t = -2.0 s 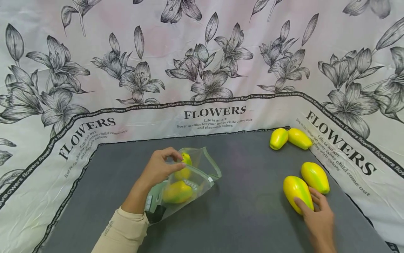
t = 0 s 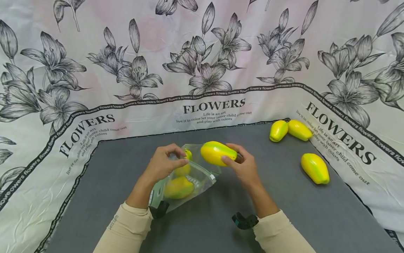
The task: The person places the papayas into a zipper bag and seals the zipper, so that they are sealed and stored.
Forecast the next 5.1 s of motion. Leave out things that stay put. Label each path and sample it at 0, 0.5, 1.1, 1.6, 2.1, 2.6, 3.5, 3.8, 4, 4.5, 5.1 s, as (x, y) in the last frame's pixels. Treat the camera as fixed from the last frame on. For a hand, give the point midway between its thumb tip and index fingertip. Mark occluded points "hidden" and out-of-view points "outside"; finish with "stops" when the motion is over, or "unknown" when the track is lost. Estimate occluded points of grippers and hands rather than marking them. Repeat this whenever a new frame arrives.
yellow-green papaya: (218, 153) (205, 155) (198, 156) (192, 172) stops
right hand: (227, 150) (215, 152) (206, 154) (202, 154) (209, 154) (228, 150) (275, 146) (292, 146) (304, 147) (327, 159) (324, 168)

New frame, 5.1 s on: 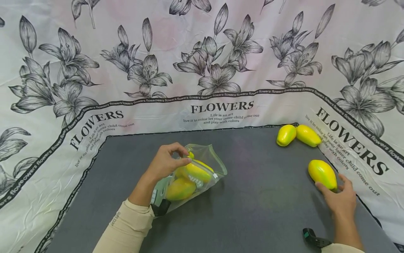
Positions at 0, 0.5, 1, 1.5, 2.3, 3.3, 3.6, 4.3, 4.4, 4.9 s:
yellow-green papaya: (323, 174) (323, 175) (323, 176) (315, 169) (291, 160) (261, 154) (246, 154) (217, 156) (215, 157) (205, 158)
right hand: (332, 176) (332, 180) (334, 180) (328, 174) (304, 164) (276, 157) (262, 156) (233, 156) (230, 156) (218, 158)

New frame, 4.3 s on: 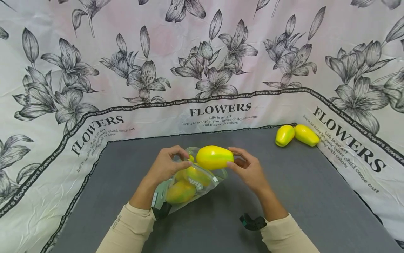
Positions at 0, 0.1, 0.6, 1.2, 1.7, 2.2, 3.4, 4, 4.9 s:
yellow-green papaya: (215, 157) (212, 158) (203, 160) (199, 158) (196, 157) (193, 159) (198, 175) stops
right hand: (231, 157) (228, 157) (216, 160) (212, 158) (210, 159) (205, 161) (218, 155) (240, 146) (277, 136)

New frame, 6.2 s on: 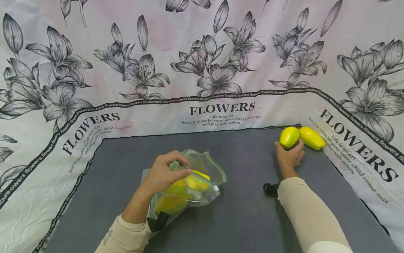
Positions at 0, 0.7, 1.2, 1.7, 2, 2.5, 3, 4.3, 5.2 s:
yellow-green papaya: (289, 137) (289, 136) (296, 136) (297, 137) (289, 134) (273, 136) (257, 143) (211, 166) (197, 165)
right hand: (292, 139) (291, 138) (299, 140) (305, 142) (298, 140) (284, 141) (272, 147) (226, 166) (211, 168)

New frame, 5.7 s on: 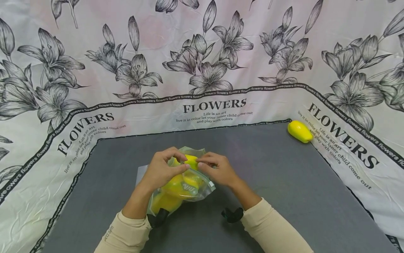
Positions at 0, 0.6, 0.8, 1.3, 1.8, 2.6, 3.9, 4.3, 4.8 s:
right hand: (201, 163) (239, 141) (257, 130) (296, 125) (308, 133) (310, 137) (307, 136) stops

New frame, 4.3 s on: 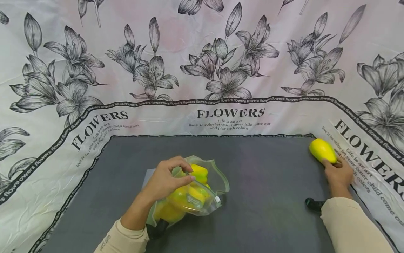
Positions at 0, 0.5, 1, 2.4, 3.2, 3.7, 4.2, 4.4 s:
yellow-green papaya: (323, 151) (320, 153) (313, 153) (267, 167) (232, 177) (217, 179) (208, 181) (205, 181)
right hand: (333, 157) (330, 158) (326, 158) (286, 169) (251, 175) (236, 176) (222, 178) (218, 178)

